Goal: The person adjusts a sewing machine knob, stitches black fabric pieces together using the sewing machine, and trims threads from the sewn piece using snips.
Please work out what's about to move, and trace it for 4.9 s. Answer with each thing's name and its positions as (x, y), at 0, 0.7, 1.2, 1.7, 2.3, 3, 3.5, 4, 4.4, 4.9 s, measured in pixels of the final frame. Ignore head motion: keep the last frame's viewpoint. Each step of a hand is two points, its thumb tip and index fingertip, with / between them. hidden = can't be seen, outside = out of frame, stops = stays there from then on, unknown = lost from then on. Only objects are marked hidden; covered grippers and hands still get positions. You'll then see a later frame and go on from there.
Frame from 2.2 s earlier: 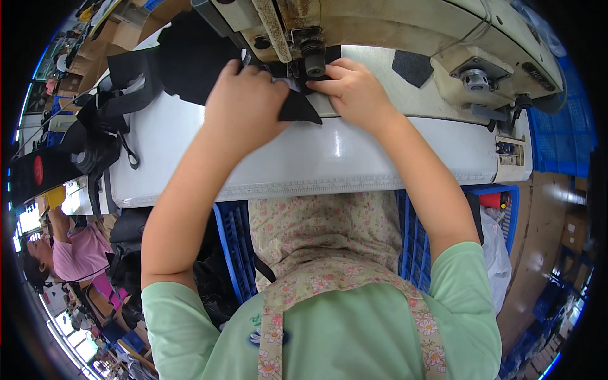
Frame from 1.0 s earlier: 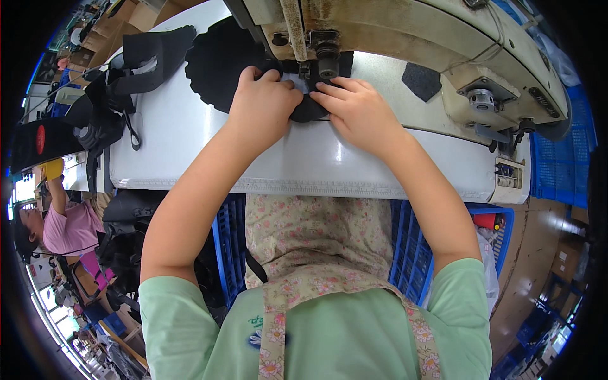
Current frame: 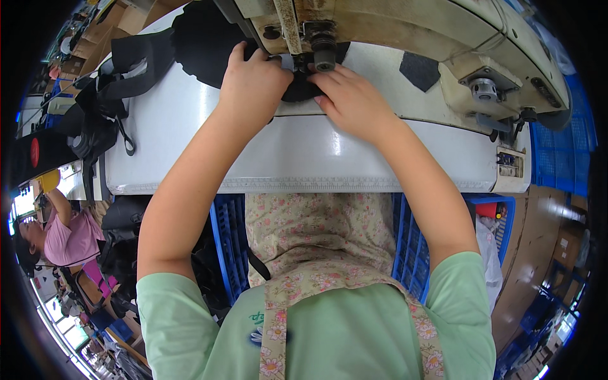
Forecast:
black fabric shoe upper: (224, 44) (225, 45) (231, 48) (325, 68) (341, 65) (341, 62) (342, 66) (343, 61) (349, 57) (355, 53)
left hand: (269, 82)/(277, 80) (279, 84)/(285, 77) (294, 95)/(298, 84) (280, 99)/(284, 83) (282, 97)/(284, 86) (285, 89)/(288, 73) (284, 92)/(287, 75) (282, 90)/(288, 77) (281, 81)/(290, 67) (280, 69)/(283, 62)
right hand: (322, 98)/(315, 79) (325, 95)/(318, 75) (348, 49)/(331, 36) (344, 92)/(339, 63) (337, 104)/(322, 74) (340, 106)/(327, 79) (335, 100)/(330, 85) (336, 96)/(325, 81) (326, 86)/(335, 87) (323, 80)/(327, 74)

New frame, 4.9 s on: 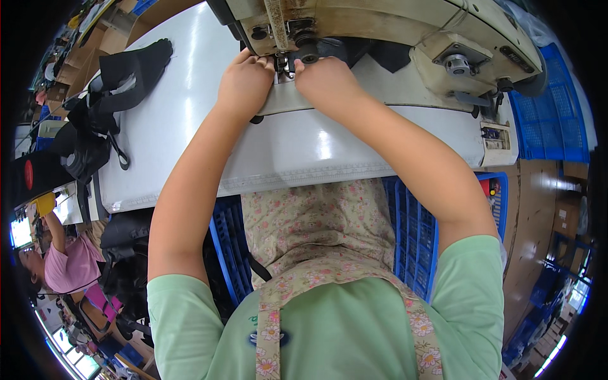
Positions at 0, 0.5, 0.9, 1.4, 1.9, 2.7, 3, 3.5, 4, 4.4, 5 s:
black fabric shoe upper: (333, 49) (329, 50) (328, 52) (324, 58) (316, 61) (301, 59) (301, 56) (180, 75) (181, 76) (183, 75) (164, 90)
black thread snips: (494, 138) (494, 138) (494, 138) (494, 138) (494, 138) (494, 138) (496, 140) (370, 108) (256, 86) (254, 82) (277, 102)
left hand: (263, 72)/(266, 65) (262, 73)/(264, 69) (261, 75)/(263, 71) (262, 73)/(263, 70) (263, 74)/(259, 74) (248, 75)/(254, 64) (247, 71)/(258, 50) (228, 110)/(227, 108) (231, 106)/(229, 109) (235, 107)/(235, 109) (216, 123)/(215, 122)
right hand: (305, 79)/(308, 72) (305, 85)/(305, 77) (306, 87)/(303, 78) (319, 102)/(317, 96) (532, 97)/(523, 90) (509, 123)/(505, 119) (490, 137)/(492, 133) (378, 120)/(370, 110) (267, 96)/(269, 85) (272, 90)/(266, 82) (284, 111)/(292, 103)

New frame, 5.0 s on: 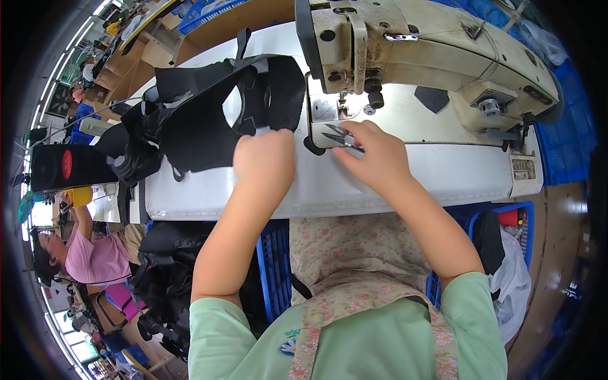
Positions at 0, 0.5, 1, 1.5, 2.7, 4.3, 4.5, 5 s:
black fabric shoe upper: (231, 112) (266, 204) (297, 227) (299, 230) (300, 236) stops
black thread snips: (343, 138) (324, 148) (345, 185) (353, 187) (356, 185) (359, 188) stops
left hand: (281, 150)/(279, 149) (238, 268)/(233, 258) (255, 264)/(262, 228) (266, 270)/(269, 233) (270, 277)/(273, 237) (275, 279)/(275, 238) stops
right hand: (344, 145)/(352, 138) (311, 157)/(307, 161) (326, 208)/(329, 195) (327, 211)/(338, 196) (331, 213)/(337, 192) (333, 215)/(339, 194) stops

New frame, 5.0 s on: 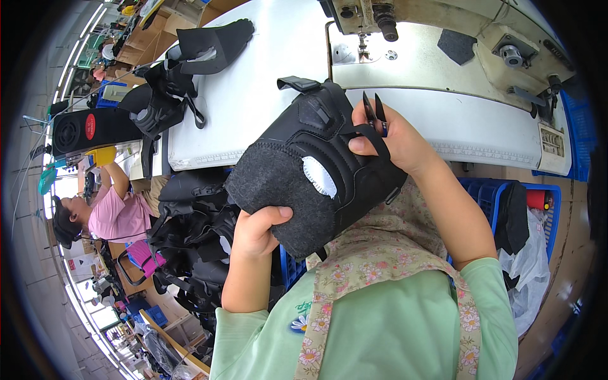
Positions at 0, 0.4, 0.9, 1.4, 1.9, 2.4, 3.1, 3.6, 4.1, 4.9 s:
black fabric shoe upper: (316, 169) (317, 169) (315, 170) (313, 168) (314, 170) (314, 175) (314, 179) (315, 178) (314, 179) (308, 179)
black thread snips: (374, 114) (375, 114) (375, 113) (374, 114) (373, 115) (372, 113) (362, 106) (363, 105) (362, 108) (365, 111)
left hand: (284, 216)/(289, 174) (284, 216)/(288, 173) (282, 213)/(286, 170) (282, 211)/(286, 168) (280, 210)/(285, 170) (281, 205)/(286, 168) (272, 184)/(288, 161) (273, 181)/(288, 157) (274, 185)/(287, 162) (276, 206)/(285, 166)
right hand: (349, 148)/(357, 129) (350, 149)/(357, 130) (347, 146)/(355, 128) (346, 147)/(354, 128) (345, 147)/(354, 130) (344, 144)/(351, 126) (336, 129)/(339, 120) (337, 127)/(339, 119) (337, 131)/(343, 123) (340, 141)/(341, 121)

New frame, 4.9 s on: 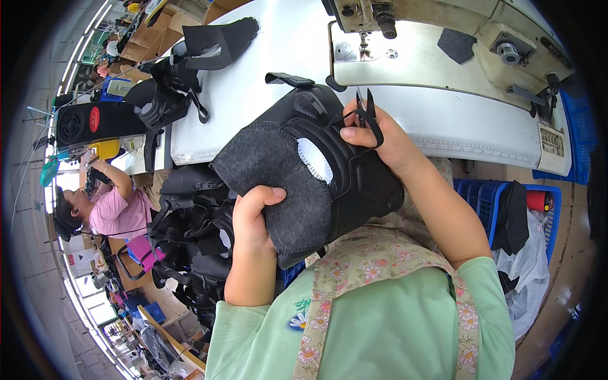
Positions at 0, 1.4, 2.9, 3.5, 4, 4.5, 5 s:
black fabric shoe upper: (309, 171) (315, 188) (224, 176) (288, 333) (273, 360) outside outside
black thread snips: (365, 106) (373, 132) (422, 173) (438, 201) (352, 224) (234, 324) (219, 357)
left hand: (276, 196)/(286, 158) (293, 218)/(288, 180) (194, 224)/(179, 186) (281, 354)/(265, 331) (278, 374)/(275, 359) outside outside
right hand: (340, 134)/(342, 115) (345, 158)/(355, 139) (425, 166)/(413, 165) (436, 208)/(425, 211) (351, 234)/(345, 235) (234, 327)/(233, 330) (222, 361)/(223, 360)

